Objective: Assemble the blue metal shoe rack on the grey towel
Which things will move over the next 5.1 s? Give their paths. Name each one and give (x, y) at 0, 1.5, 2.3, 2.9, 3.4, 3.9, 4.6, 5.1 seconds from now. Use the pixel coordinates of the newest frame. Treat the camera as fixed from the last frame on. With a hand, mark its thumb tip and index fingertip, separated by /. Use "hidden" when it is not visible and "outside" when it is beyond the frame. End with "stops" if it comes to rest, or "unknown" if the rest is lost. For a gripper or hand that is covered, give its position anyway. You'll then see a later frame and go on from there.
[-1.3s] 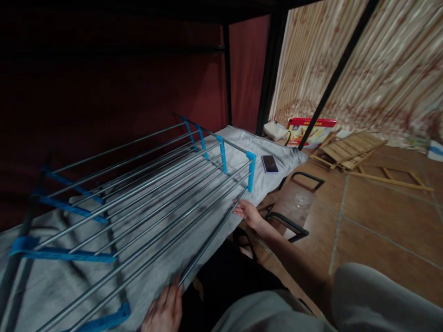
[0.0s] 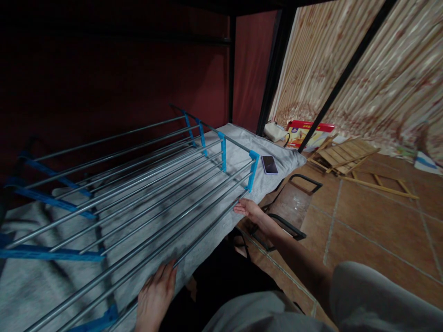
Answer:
blue metal shoe rack: (154, 196) (154, 196) (154, 196) (154, 204) (159, 204) (155, 202) stops
left hand: (172, 272)/(176, 262) (175, 274)/(180, 258) outside (117, 331)/(111, 321) (121, 325)/(114, 317) (116, 325)/(115, 315) (115, 331)/(120, 315) (120, 327)/(123, 313)
right hand: (238, 202)/(238, 203) (249, 203)/(250, 194) (173, 279)/(161, 282) (153, 302)/(148, 299) (148, 303)/(144, 306) (141, 312)/(131, 314) (143, 308)/(118, 322) (137, 311)/(122, 315)

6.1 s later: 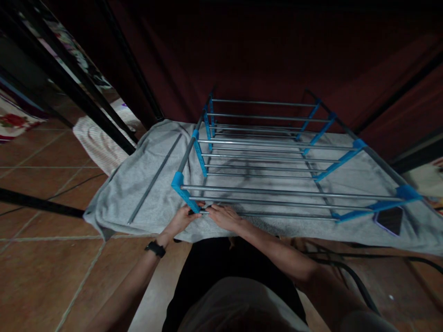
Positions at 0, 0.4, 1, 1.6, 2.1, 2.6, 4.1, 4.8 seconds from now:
blue metal shoe rack: (264, 163) (264, 163) (263, 163) (263, 163) (257, 161) (254, 162) stops
left hand: (202, 215)/(203, 209) (202, 215)/(202, 208) (201, 215)/(203, 209) (203, 215)/(203, 210) (205, 210)/(202, 206) (234, 228)/(237, 216) (238, 214)/(242, 210) (238, 214)/(241, 209)
right hand: (210, 216)/(206, 214) (211, 216)/(209, 214) (211, 216)/(209, 215) (210, 216)/(208, 215) (271, 224)/(267, 212) (337, 224)/(338, 216) (339, 221)/(336, 218) (340, 223)/(333, 216)

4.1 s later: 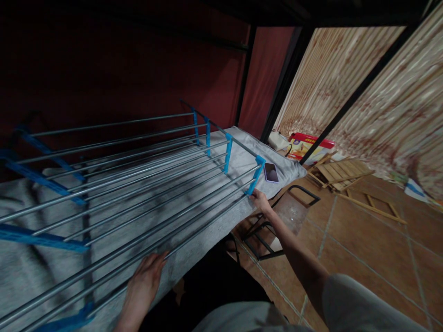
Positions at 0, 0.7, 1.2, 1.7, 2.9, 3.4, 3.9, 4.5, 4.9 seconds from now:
left hand: (163, 264)/(169, 253) (163, 264)/(169, 252) (162, 267)/(165, 251) outside outside/(82, 331) unknown
right hand: (251, 197)/(249, 196) (252, 198)/(247, 196) (249, 200)/(245, 195) (251, 200)/(246, 196) (250, 200)/(248, 199) (249, 200)/(244, 194) (260, 179)/(260, 164) (259, 175)/(256, 160) (258, 175)/(256, 159)

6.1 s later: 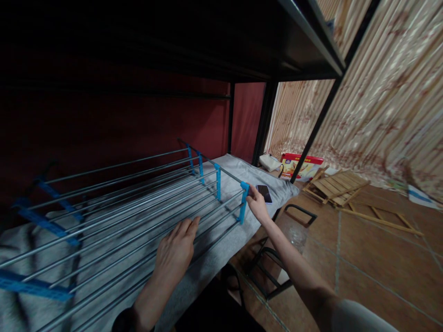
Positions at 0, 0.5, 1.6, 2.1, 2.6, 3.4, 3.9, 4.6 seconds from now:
blue metal shoe rack: (152, 220) (154, 221) (151, 225) (148, 227) (157, 222) (147, 228) stops
left hand: (184, 235)/(198, 219) (185, 235)/(199, 219) (193, 238)/(201, 228) (176, 248)/(185, 237) outside outside outside outside
right hand: (248, 199)/(245, 185) (248, 200)/(245, 185) (248, 200)/(248, 187) (242, 204)/(243, 185) (237, 204)/(234, 195) stops

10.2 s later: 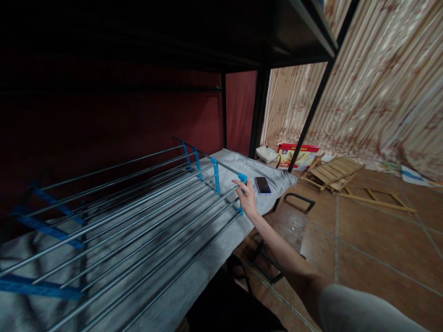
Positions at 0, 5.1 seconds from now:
right hand: (238, 190)/(232, 183) (240, 172)/(230, 178)

